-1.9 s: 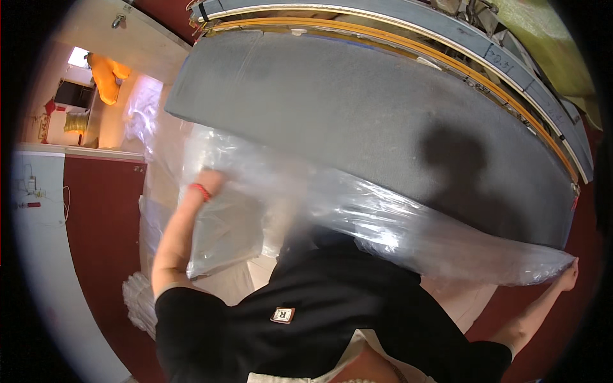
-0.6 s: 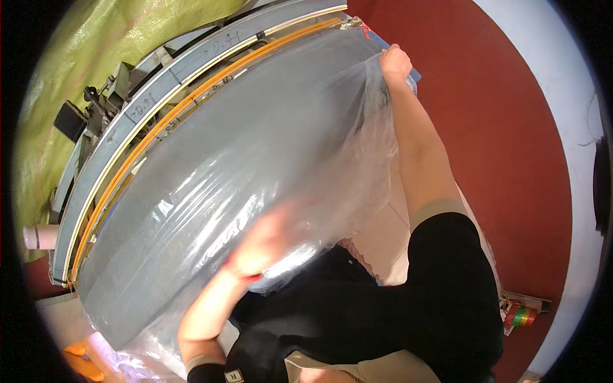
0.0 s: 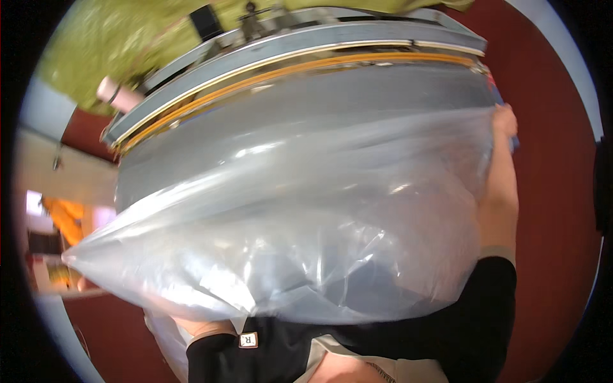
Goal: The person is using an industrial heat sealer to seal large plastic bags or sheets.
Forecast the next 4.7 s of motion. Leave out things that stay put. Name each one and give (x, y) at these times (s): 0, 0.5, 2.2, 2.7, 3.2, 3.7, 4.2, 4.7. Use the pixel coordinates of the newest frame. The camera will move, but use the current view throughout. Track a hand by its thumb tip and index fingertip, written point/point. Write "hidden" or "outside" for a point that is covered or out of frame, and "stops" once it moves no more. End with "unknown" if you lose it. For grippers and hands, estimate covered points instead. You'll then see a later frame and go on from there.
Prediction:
large clear plastic bag: (306, 225) (235, 214) (273, 210) (273, 203) (300, 165) (322, 148) (291, 161) (237, 211)
left hand: (86, 239)/(85, 224) (53, 220)/(48, 211) (174, 192)/(168, 175) (174, 155)/(171, 154) (140, 145)/(143, 147) (141, 137)/(141, 141) (138, 139)/(139, 139) (134, 197)/(133, 194)
right hand: (498, 104)/(505, 109) (504, 106)/(509, 111) (503, 106)/(508, 112) (542, 134)/(538, 131) (500, 81)/(501, 83) (475, 67)/(475, 70) (476, 58)/(475, 63) (278, 63)/(276, 45)

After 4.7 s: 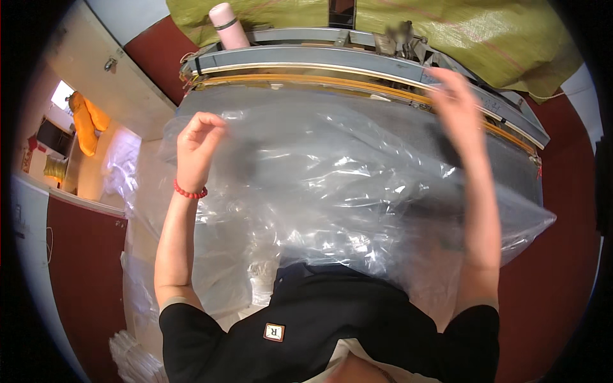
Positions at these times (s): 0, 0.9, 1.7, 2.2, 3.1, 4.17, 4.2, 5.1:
large clear plastic bag: (335, 196) (340, 216) (409, 191) (405, 202) (361, 190) (365, 178) (374, 176) (388, 172)
left hand: (222, 129)/(223, 125) (135, 157)/(138, 150) (181, 92)/(174, 92) (452, 271)/(471, 249) (242, 153)/(244, 155) (283, 79)/(282, 80) (276, 71)/(278, 73) (218, 81)/(222, 79)
right hand: (431, 92)/(431, 74) (557, 208)/(555, 208) (541, 203)/(543, 209) (540, 205)/(541, 207) (542, 201)/(544, 206) (569, 215)/(565, 211) (572, 211)/(568, 207) (533, 150)/(532, 153)

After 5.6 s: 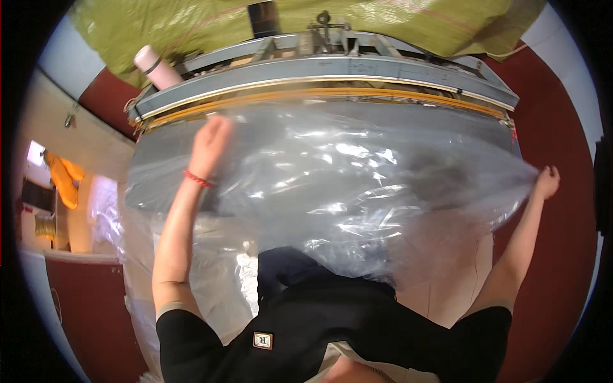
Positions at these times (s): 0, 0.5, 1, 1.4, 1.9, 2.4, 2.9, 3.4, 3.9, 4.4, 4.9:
large clear plastic bag: (330, 191) (303, 236) (275, 238) (278, 211) (289, 198) (362, 192) (371, 197) (331, 232) (303, 206) (293, 208) (294, 208)
left hand: (228, 127)/(228, 131) (258, 164)/(249, 160) (246, 157)/(238, 156) (144, 206)/(146, 196) (149, 166)/(132, 155) (158, 115)/(162, 114) (446, 245)/(449, 231) (232, 255)/(248, 245) (146, 232)/(148, 220) (107, 179)/(99, 162) (191, 162)/(187, 143)
right hand: (548, 165)/(552, 166) (285, 161)/(283, 144) (261, 162)/(256, 164) (474, 118)/(472, 114) (522, 155)/(523, 158) (514, 152)/(515, 158) (513, 153)/(514, 158) (516, 156)/(517, 160) stops

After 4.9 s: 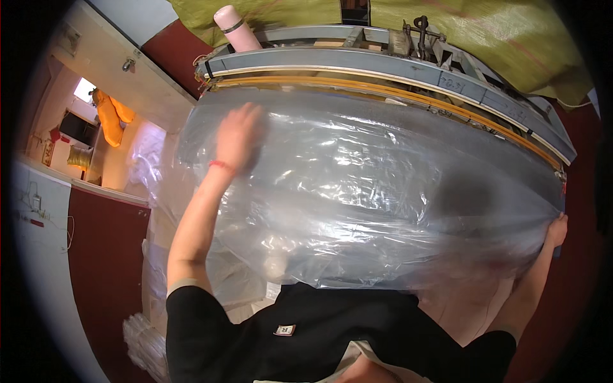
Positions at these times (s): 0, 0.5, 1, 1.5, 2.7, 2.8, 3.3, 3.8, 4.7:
large clear plastic bag: (350, 201) (357, 204) (357, 209) (389, 195) (361, 186) (347, 185) (369, 205) (375, 203) (366, 211)
left hand: (257, 129)/(258, 110) (274, 134)/(267, 131) (286, 116)/(281, 113) (247, 92)/(249, 96) (207, 103)/(204, 102) (195, 110)/(191, 110) (279, 163)/(279, 140) (292, 251)/(286, 227) (284, 240)/(283, 239)
right hand: (562, 213)/(562, 217) (565, 231)/(562, 230) (575, 249)/(572, 244) (577, 204)/(575, 201) (432, 94)/(442, 79) (403, 110)/(408, 104) (542, 200)/(543, 205) stops

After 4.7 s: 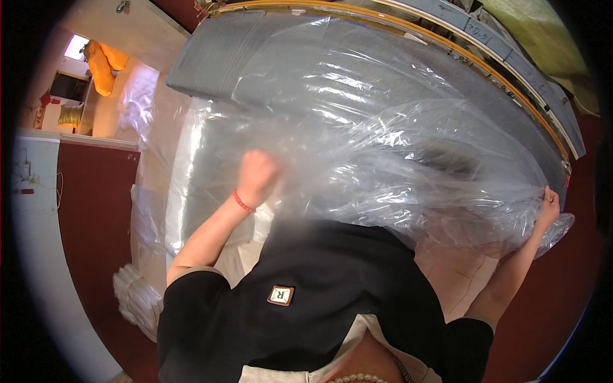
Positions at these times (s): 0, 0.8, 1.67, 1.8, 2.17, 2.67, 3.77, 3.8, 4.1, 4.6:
large clear plastic bag: (374, 148) (383, 144) (391, 131) (408, 137) (407, 162) (402, 148) (411, 159) (411, 160) (414, 166) (425, 144)
left hand: (281, 170)/(281, 168) (276, 113)/(276, 111) (235, 6)/outside (321, 43)/(338, 21) (348, 87)/(358, 63) (301, 21)/(298, 13) (342, 35)/(337, 31) (343, 37)/(338, 33) (350, 38)/(338, 19) outside
right hand: (549, 186)/(549, 192) (549, 190)/(549, 195) (547, 190)/(547, 195) (550, 197)/(549, 203) (548, 229)/(545, 236) (548, 215)/(547, 224) (537, 261)/(534, 266) (537, 265)/(533, 270) (538, 273)/(535, 274) (576, 212)/(572, 208)

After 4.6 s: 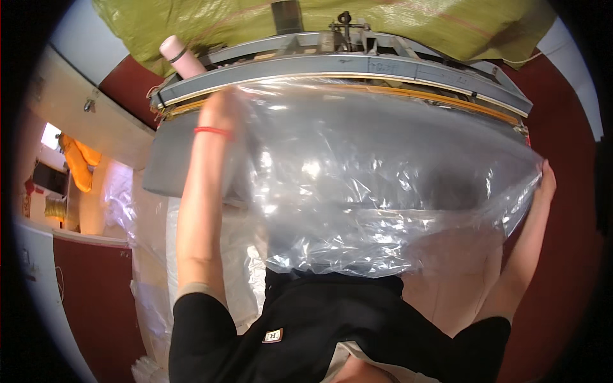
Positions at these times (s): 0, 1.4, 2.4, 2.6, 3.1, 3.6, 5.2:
large clear plastic bag: (369, 187) (358, 181) (346, 208) (400, 203) (310, 182) (337, 186) (357, 221)
left hand: (233, 87)/(235, 89) (223, 121)/(212, 118) (299, 240)/(303, 228) (244, 246)/(248, 240) (162, 151)/(150, 143) (162, 137)/(155, 137) (250, 255)/(276, 229)
right hand: (545, 161)/(540, 159) (511, 144)/(512, 145) (392, 42)/(380, 49) (551, 68)/(547, 59) (529, 150)/(528, 155) (530, 168)/(533, 168) (523, 159)/(524, 164)

